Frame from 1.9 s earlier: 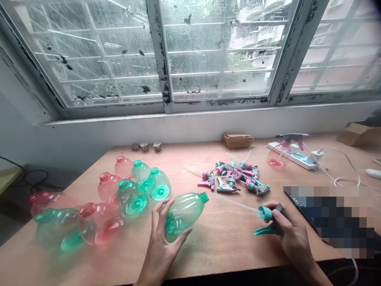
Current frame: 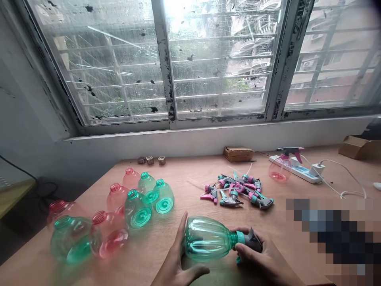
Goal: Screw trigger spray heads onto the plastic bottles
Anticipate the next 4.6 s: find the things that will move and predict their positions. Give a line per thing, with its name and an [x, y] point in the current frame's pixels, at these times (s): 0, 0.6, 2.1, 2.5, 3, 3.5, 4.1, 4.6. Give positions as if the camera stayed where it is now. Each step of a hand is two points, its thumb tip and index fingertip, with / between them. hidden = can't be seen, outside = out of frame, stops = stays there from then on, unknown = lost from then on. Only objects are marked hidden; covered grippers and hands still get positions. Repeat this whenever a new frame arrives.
left hand: [207, 267]/[185, 215] [208, 270]/[185, 217] [208, 273]/[189, 219] [208, 270]/[188, 218] [207, 275]/[187, 218] [209, 270]/[187, 216] [207, 266]/[191, 219] [207, 268]/[189, 217]
right hand: [236, 245]/[231, 234] [238, 246]/[233, 240] [236, 253]/[230, 239] [236, 251]/[231, 238] [237, 245]/[231, 236] [238, 244]/[232, 235] [238, 241]/[234, 233] [238, 240]/[234, 232]

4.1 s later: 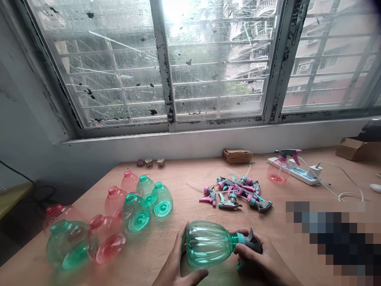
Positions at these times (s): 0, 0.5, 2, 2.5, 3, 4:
left hand: [205, 270]/[190, 222] [205, 272]/[188, 220] [205, 272]/[187, 219] [206, 275]/[188, 218] [208, 274]/[188, 219] [206, 284]/[193, 225]

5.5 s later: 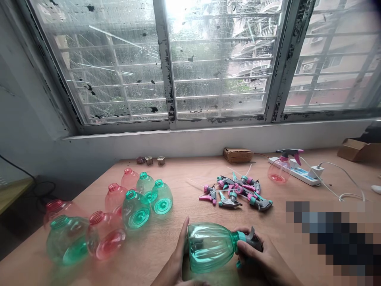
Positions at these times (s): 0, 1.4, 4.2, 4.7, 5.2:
green translucent plastic bottle: [212, 247] [210, 243] [219, 235] [221, 236] [219, 238]
gray and teal trigger spray head: [250, 241] [251, 243] [259, 241] stops
left hand: [208, 283]/[187, 218] [203, 265]/[187, 217] unknown
right hand: [238, 241]/[234, 235] [238, 245]/[232, 236] [245, 238]/[241, 229] [246, 240]/[242, 235] [244, 240]/[242, 234]

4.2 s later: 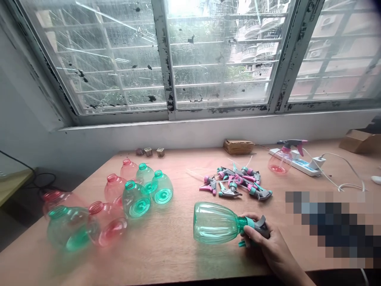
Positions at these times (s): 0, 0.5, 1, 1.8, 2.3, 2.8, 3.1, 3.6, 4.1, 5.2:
green translucent plastic bottle: [217, 223] [219, 224] [218, 226] [211, 229] stops
gray and teal trigger spray head: [257, 228] [257, 229] [256, 230] [251, 231] stops
right hand: [243, 226]/[239, 218] [243, 228]/[240, 223] [242, 228]/[240, 222] [238, 233]/[233, 223] [237, 233]/[232, 227] [237, 235]/[234, 227] [237, 233]/[234, 226] [237, 232]/[234, 225] [238, 229]/[236, 222] [237, 231]/[235, 228]

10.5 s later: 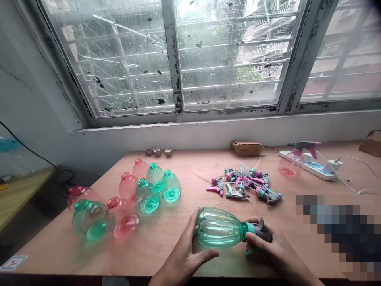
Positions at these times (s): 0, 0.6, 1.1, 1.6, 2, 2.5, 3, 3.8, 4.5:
left hand: [218, 251]/[197, 206] [216, 254]/[197, 205] [214, 254]/[197, 204] [214, 253]/[198, 206] [215, 256]/[198, 208] [215, 252]/[198, 205] [215, 253]/[200, 207] [218, 263]/[197, 206] [218, 254]/[200, 206]

